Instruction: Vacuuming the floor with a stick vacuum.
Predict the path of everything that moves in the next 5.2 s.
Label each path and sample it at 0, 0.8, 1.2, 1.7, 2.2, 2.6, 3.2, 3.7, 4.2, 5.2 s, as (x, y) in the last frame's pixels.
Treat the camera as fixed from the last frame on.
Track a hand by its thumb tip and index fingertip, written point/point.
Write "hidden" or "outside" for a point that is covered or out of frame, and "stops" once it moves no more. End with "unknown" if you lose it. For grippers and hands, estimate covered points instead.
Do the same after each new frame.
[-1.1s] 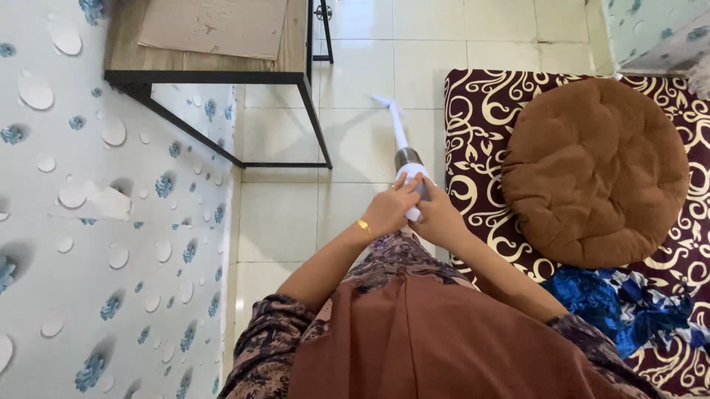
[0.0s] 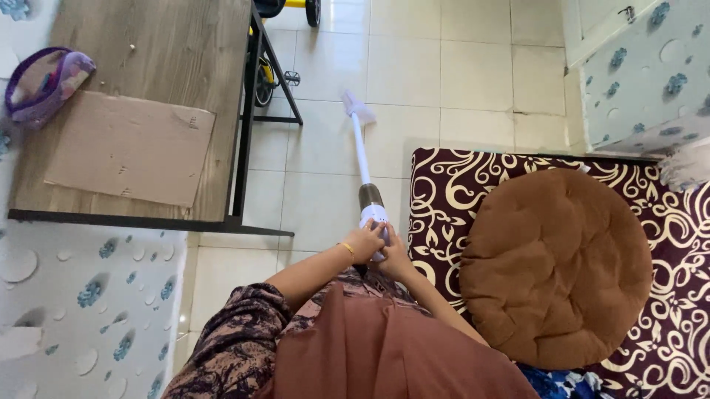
lavender stick vacuum: (368, 191) (363, 94) (362, 57) outside outside outside outside outside outside outside
left hand: (370, 255)/(379, 243) (374, 154)/(379, 144) (371, 114)/(376, 105) (386, 27)/(377, 2) outside outside outside outside outside outside
right hand: (368, 267)/(374, 244) (373, 157)/(375, 143) (369, 116)/(372, 104) (385, 25)/(388, 22) outside outside outside outside outside outside

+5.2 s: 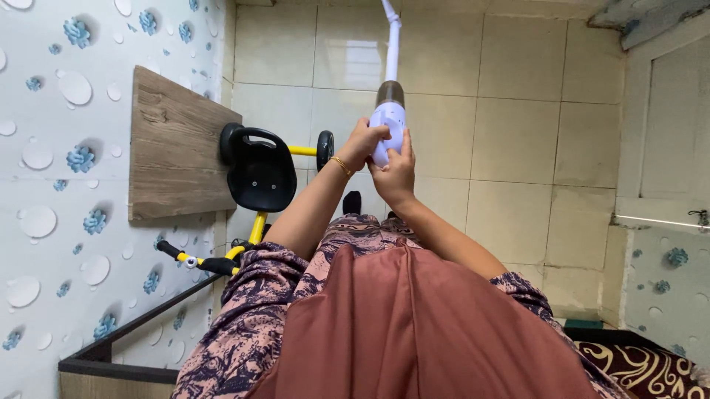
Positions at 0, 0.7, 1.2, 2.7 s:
lavender stick vacuum: (390, 93) (360, 70) (376, 82) (310, 80)
left hand: (388, 133)/(379, 125) (365, 111)/(357, 105) (378, 117)/(373, 114) (330, 111)/(320, 112)
right hand: (368, 161)/(382, 157) (354, 142)/(366, 134) (368, 149)/(379, 142) (328, 145)/(331, 128)

